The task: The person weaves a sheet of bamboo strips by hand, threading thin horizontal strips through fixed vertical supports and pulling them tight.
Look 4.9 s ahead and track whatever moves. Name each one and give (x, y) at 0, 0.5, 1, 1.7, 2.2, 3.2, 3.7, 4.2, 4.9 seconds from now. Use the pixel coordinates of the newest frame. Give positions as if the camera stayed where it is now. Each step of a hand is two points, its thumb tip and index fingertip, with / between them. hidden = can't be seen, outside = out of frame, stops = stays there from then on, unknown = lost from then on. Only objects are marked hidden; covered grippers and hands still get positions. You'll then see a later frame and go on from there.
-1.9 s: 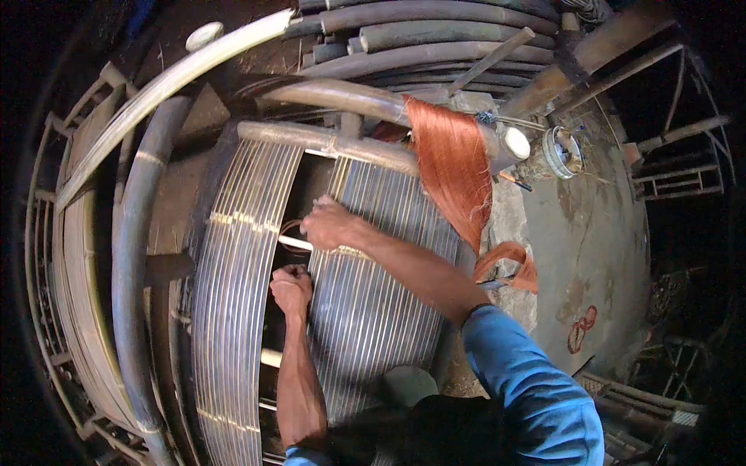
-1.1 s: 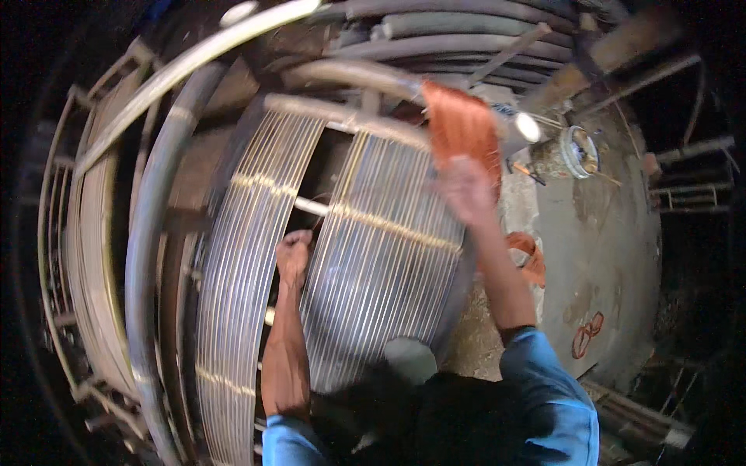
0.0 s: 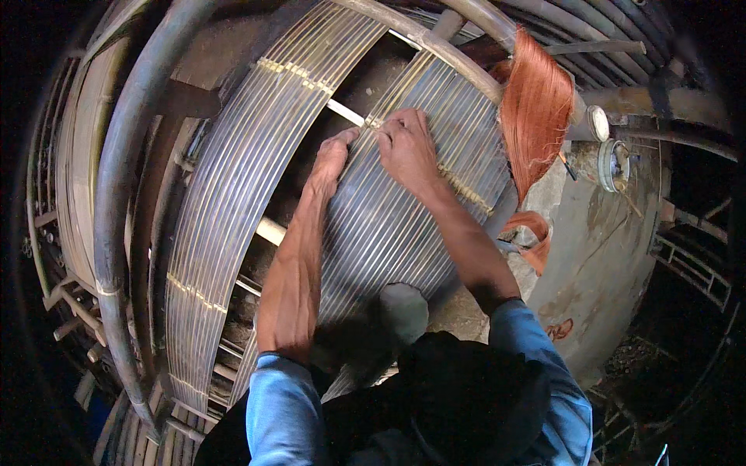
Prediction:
long dark bamboo strip: hidden hidden (252, 253) (281, 254) (272, 275) (284, 252) (267, 291) stops
thin orange binding cord: (369, 127) (387, 109) (415, 134) (438, 171) (409, 144) (388, 137) (356, 163) (357, 85) (367, 98)
left hand: (349, 136)/(363, 133) (366, 132)/(368, 139) (311, 160)/(304, 141) (321, 173)/(318, 176) (315, 194)/(303, 189) (282, 246)/(273, 240) (385, 178)/(385, 159) (330, 164)/(323, 165) (330, 133)/(333, 133)
right hand: (373, 138)/(385, 128) (427, 74)/(410, 86) (471, 126)/(451, 140) (484, 211)/(493, 213) (433, 167)/(442, 146) (393, 141)/(403, 134) (343, 154)/(339, 147) (383, 95)/(367, 93) (420, 91)/(417, 104)

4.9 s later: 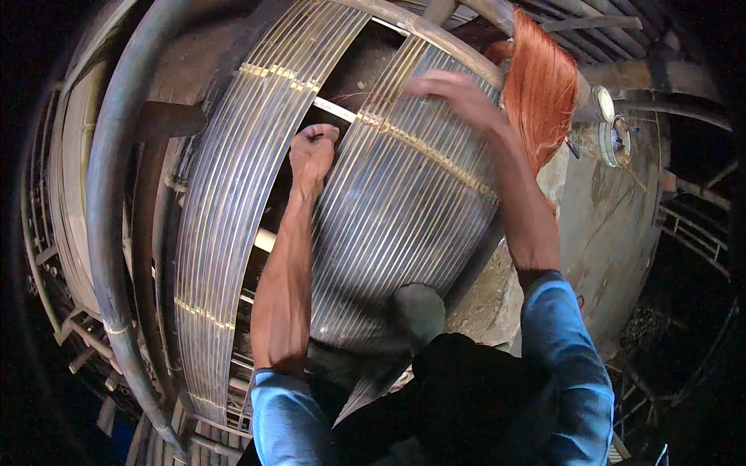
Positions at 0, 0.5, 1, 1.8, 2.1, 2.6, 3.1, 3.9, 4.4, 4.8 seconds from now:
thin orange binding cord: (364, 93) (469, 136) (399, 161) (396, 155) (384, 157) (372, 114) (369, 108) (415, 187) (411, 203) (382, 225)
left hand: (328, 133)/(330, 133) (376, 144)/(363, 134) (382, 191)/(403, 181) (385, 218)/(381, 199) (374, 199)/(372, 192) (341, 118)/(355, 122) (354, 125)/(368, 135) (397, 171)/(393, 171) (391, 186)/(399, 192) (350, 186)/(358, 219)
right hand: (421, 82)/(419, 97) (641, 220)/(633, 214) (406, 181)/(406, 156) (381, 188)/(354, 201) (391, 166)/(390, 165) (391, 125)/(401, 114) (412, 71)/(390, 81) (424, 215)/(422, 211) (419, 219)/(425, 218) (416, 241)/(414, 240)

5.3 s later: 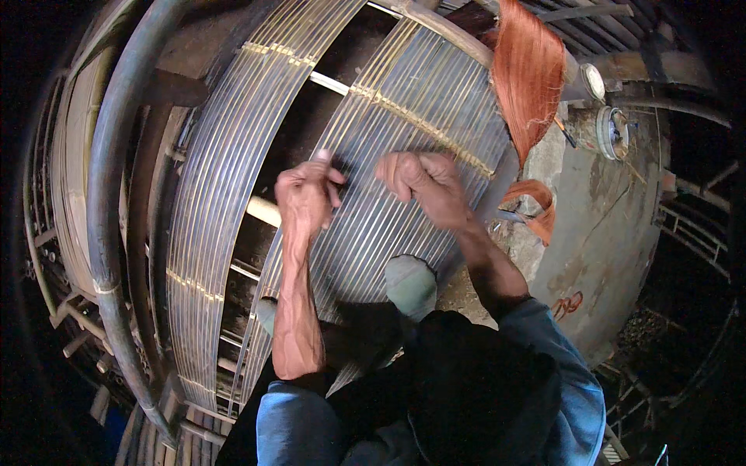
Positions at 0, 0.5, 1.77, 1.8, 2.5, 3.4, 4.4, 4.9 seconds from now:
thin orange binding cord: (359, 172) (360, 158) (432, 232) (433, 232) (381, 188) (290, 347) (314, 451) (320, 405)
left hand: (323, 152)/(339, 184) (349, 163)/(361, 199) (414, 209)/(413, 236) (418, 211)/(417, 239) (290, 194)/(308, 221) unknown
right hand: (402, 171)/(403, 204) (367, 134)/(362, 147) (449, 272)/(451, 270) (453, 272)/(455, 270) (458, 198)/(467, 184) (469, 235)/(459, 235) (588, 376)/(606, 338) (564, 288)/(596, 278)

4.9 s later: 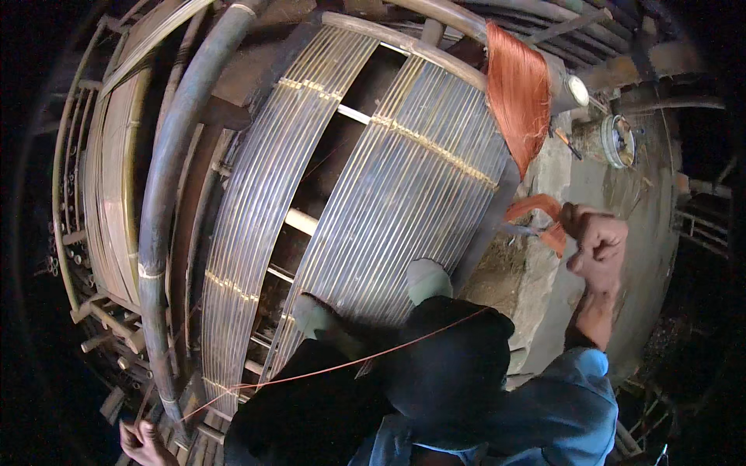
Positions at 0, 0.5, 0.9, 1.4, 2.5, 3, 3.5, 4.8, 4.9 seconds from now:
thin orange binding cord: (344, 365) (264, 32) (190, 244) (626, 417) (484, 249) hidden hidden hidden hidden

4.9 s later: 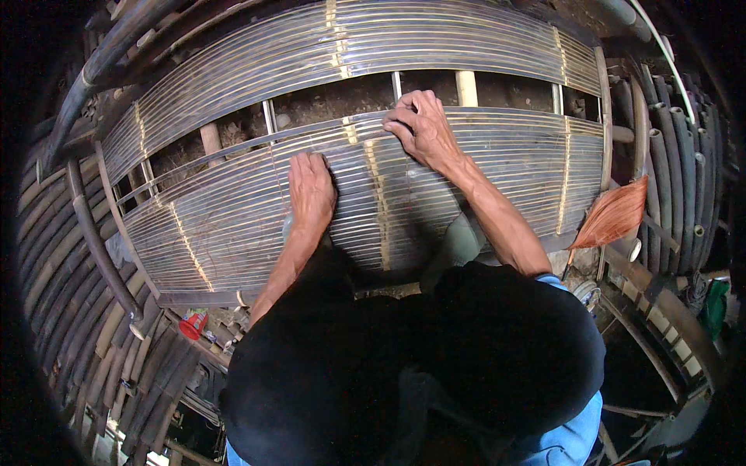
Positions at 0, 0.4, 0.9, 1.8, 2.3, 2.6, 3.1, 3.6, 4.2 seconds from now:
long dark bamboo strip: (375, 114) (375, 115) (377, 114) (398, 108) stops
thin orange binding cord: (408, 181) (355, 146) (354, 148) (413, 77) (416, 79) (435, 83) (422, 96) (343, 195) (329, 229)
left hand: (319, 169)/(320, 163) (321, 173)/(321, 163) (337, 163)/(319, 155) (300, 107)/(292, 109) (389, 91)/(382, 101) (409, 98)/(421, 83) (369, 149)/(365, 170) (295, 246)/(305, 259) (295, 267)/(294, 292)
right hand: (389, 127)/(390, 121) (381, 135)/(378, 123) (374, 131)/(378, 125) (435, 99)/(432, 84) (430, 94)/(430, 96) (637, 297)/(622, 272) (679, 138)/(657, 122) (426, 91)/(430, 84) (360, 205)/(384, 192)

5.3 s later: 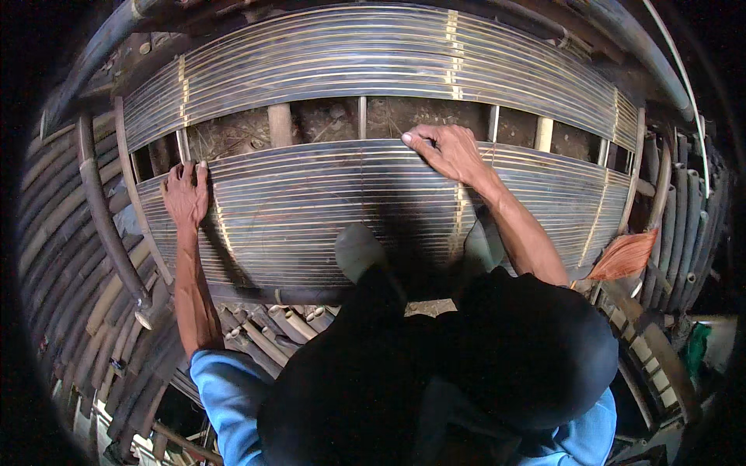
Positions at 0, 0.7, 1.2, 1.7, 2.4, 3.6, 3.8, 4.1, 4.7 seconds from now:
thin orange binding cord: (360, 186) (360, 186) (348, 185) (153, 226) (352, 123) (235, 274) (235, 290) (237, 287) (288, 265)
left hand: (201, 165)/(191, 162) (337, 173)/(328, 165) (318, 166)/(309, 167) (77, 280)/(83, 273) (338, 116)/(340, 113) (162, 405)/(173, 415) (144, 410)/(162, 418) (127, 363)/(140, 355) (165, 269)/(163, 271)
right hand: (407, 139)/(411, 140) (400, 142)/(400, 138) (393, 142)/(396, 137) (389, 133)/(389, 128) (368, 124)/(367, 120) (369, 134)/(365, 121) (327, 196)/(322, 174) (348, 188)/(364, 188) (326, 193)/(331, 152)

